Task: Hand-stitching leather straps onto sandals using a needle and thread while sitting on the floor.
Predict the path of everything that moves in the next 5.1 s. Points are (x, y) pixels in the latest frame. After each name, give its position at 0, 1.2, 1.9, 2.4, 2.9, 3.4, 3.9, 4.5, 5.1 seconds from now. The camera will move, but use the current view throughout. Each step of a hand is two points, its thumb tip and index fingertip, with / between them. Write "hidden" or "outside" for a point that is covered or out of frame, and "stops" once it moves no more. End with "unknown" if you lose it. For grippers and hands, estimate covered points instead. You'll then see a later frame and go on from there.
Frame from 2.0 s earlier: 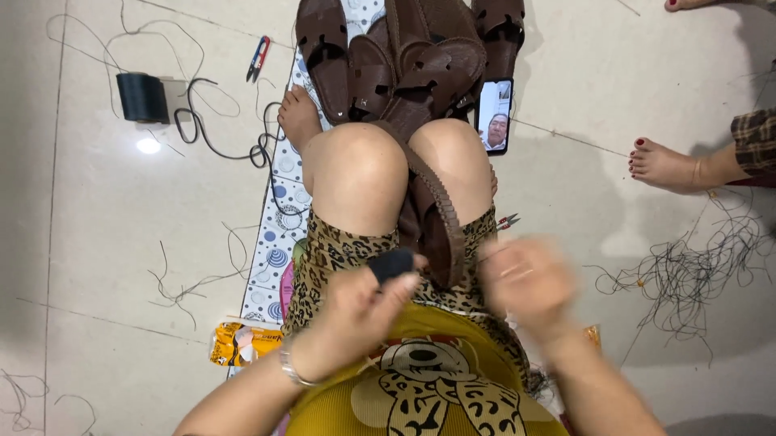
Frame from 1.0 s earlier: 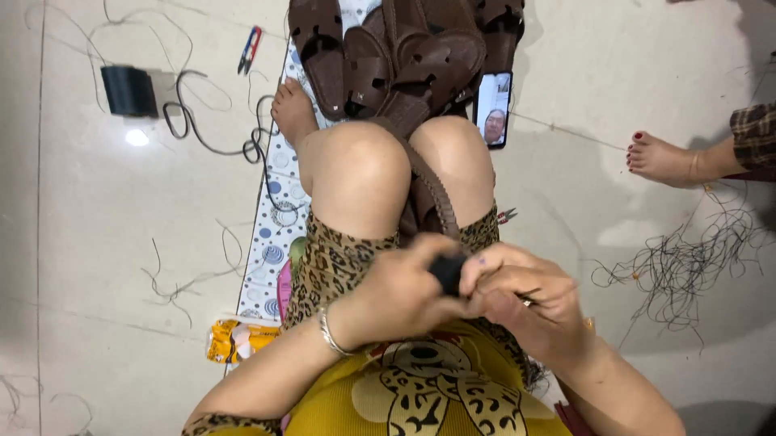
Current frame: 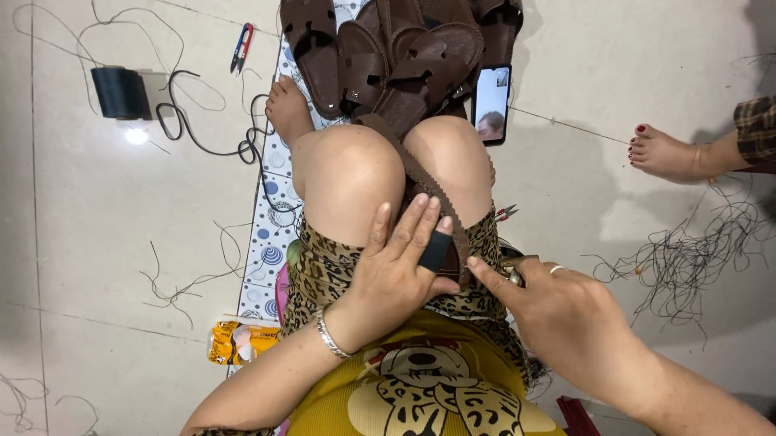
wooden-handled stitching awl: (513, 277) (573, 300) (464, 292) (715, 221) (485, 290) (542, 260) (502, 275) (505, 269) (471, 269)
black stitching thread: hidden hidden (429, 288) (550, 243) (266, 228) (362, 252) (281, 259) (332, 143) (321, 150)
left hand: (469, 291)/(449, 225) (412, 261)/(418, 231) (433, 314)/(439, 272) (373, 305)/(395, 305) (82, 180)/(112, 180) (260, 217)/(279, 209) (157, 223)/(143, 213) (467, 286)/(440, 232) (423, 293)/(429, 285)
right hand: (538, 293)/(476, 263) (546, 309)/(525, 270) (451, 299)/(433, 289) (697, 199)/(701, 179) (463, 300)/(456, 299) (508, 244)/(492, 269) (508, 286)/(488, 254) (537, 282)/(474, 257) (480, 268)/(465, 257)

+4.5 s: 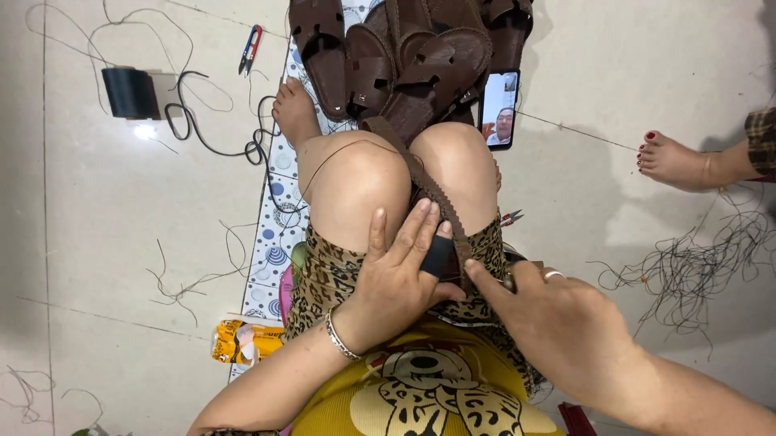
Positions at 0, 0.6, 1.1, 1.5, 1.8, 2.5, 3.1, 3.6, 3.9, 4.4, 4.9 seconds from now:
wooden-handled stitching awl: (507, 280) (473, 279) (561, 291) (521, 280) (514, 293) (734, 199) (513, 270) (498, 286) (511, 277) (571, 256) (508, 272)
black stitching thread: (337, 149) (327, 157) (316, 171) (320, 230) (326, 229) (578, 233) (368, 244) (365, 251) (393, 261) (303, 255) (345, 164)
left hand: (469, 295)/(442, 241) (424, 303)/(430, 295) (367, 247)/(366, 226) (440, 276)/(445, 244) (435, 262)/(433, 235) (389, 317)/(350, 332) (265, 172)/(299, 192) (265, 178)/(295, 196) (350, 225)/(366, 231) (179, 205)/(171, 230) (458, 301)/(405, 286)
right hand: (539, 293)/(476, 266) (482, 278)/(467, 267) (539, 314)/(526, 265) (498, 285)/(488, 284) (487, 289)/(485, 313) (704, 173)/(706, 175) (497, 260)/(474, 285) (475, 271)/(460, 296) (497, 242)/(493, 268) (554, 266)/(552, 212) (515, 294)/(470, 264)

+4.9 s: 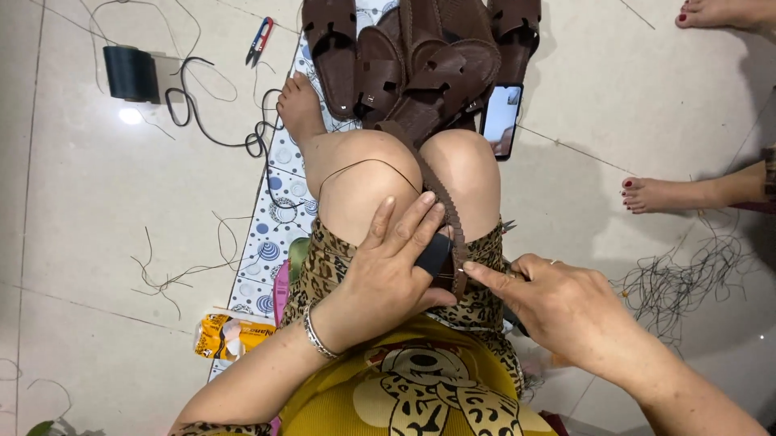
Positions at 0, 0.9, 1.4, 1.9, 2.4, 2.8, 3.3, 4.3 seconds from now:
brown leather sandal: (440, 206) (447, 214) (447, 214) (447, 214) (447, 214) (447, 214) (447, 214) (428, 224)
wooden-handled stitching awl: (509, 277) (481, 277) (474, 271) (531, 280) (476, 291) (570, 239) (507, 288) hidden
black stitching thread: (358, 162) (334, 239) (428, 276) (471, 275) (435, 271) (481, 259) (292, 230) (259, 272)
left hand: (462, 303)/(410, 286) (243, 227)/(243, 204) (443, 288)/(446, 289) (452, 277)/(433, 287) (433, 294)/(436, 265) (370, 287)/(398, 292) (136, 154)/(165, 168) (143, 253)/(180, 276)
right hand: (515, 299)/(474, 268) (482, 282)/(493, 283) (476, 276)/(480, 268) (505, 280)/(493, 272) (465, 275)/(469, 261) (546, 232)/(557, 195) (489, 274)/(468, 292) (455, 243)/(460, 209)

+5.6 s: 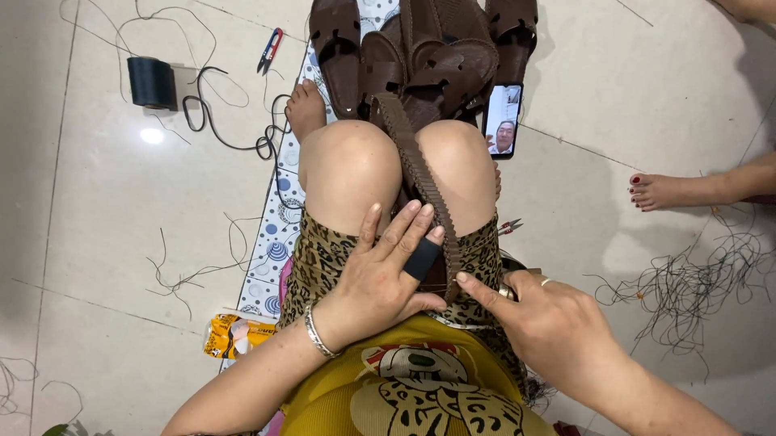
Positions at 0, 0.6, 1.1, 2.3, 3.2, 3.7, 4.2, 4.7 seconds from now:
wooden-handled stitching awl: (504, 291) (459, 275) (511, 280) (591, 233) (544, 247) (502, 283) (460, 274) (510, 274)
black stitching thread: hidden (427, 278) (445, 265) (479, 253) (341, 260) (376, 265) (426, 271) (451, 272)
left hand: (455, 310)/(441, 227) (415, 298)/(405, 304) (437, 279)/(436, 282) (356, 271)/(383, 273) (263, 240)/(269, 252) (437, 295)/(421, 222) (432, 290)/(419, 255) (431, 280)/(433, 271)
right hand: (518, 304)/(467, 278) (462, 284)/(468, 269) (537, 327)/(488, 265) (566, 229)/(575, 199) (522, 267)/(514, 215) (507, 301)/(464, 271) (463, 280)/(455, 256) (520, 296)/(481, 265)

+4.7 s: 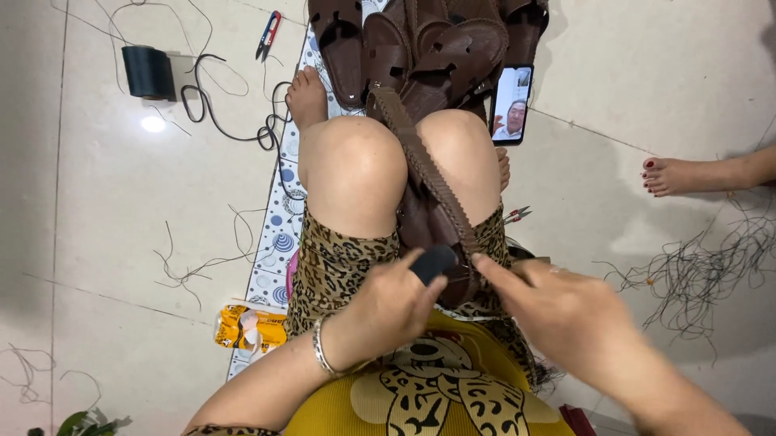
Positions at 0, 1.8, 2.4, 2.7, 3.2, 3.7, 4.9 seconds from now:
brown leather sandal: (434, 201) (429, 198) (429, 198) (426, 186) (423, 198) (429, 200) (411, 223)
wooden-handled stitching awl: (519, 274) (514, 263) (504, 275) (509, 273) (462, 267) (520, 277) hidden
black stitching thread: (458, 274) (433, 242) (368, 267) (390, 269) (429, 272) (449, 266) (339, 275)
left hand: (438, 282)/(440, 272) (348, 243)/(338, 237) (315, 235)/(286, 201) (455, 295)/(432, 234) (426, 321)/(426, 306) (432, 272)/(436, 248) (259, 248)/(256, 229)
right hand: (528, 296)/(489, 265) (509, 227)/(503, 258) (504, 295)/(468, 265) (532, 300)/(473, 265) (466, 276)/(455, 248) (544, 297)/(482, 262) unknown

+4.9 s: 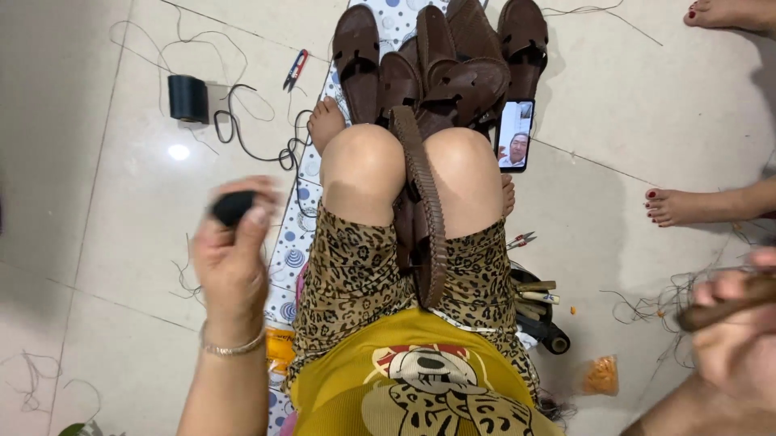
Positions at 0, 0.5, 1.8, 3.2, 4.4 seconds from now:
brown leather sandal: (421, 208) (421, 208) (416, 261) (395, 264) (405, 247)
wooden-handled stitching awl: hidden (704, 333) (453, 342) (427, 334) (484, 330)
black stitching thread: (352, 248) (342, 263) hidden (369, 356) hidden
left hand: (284, 218)/(283, 201) (228, 230)/(272, 223) (414, 351)/(380, 369) (341, 402)/(345, 395) (426, 337)/(409, 264)

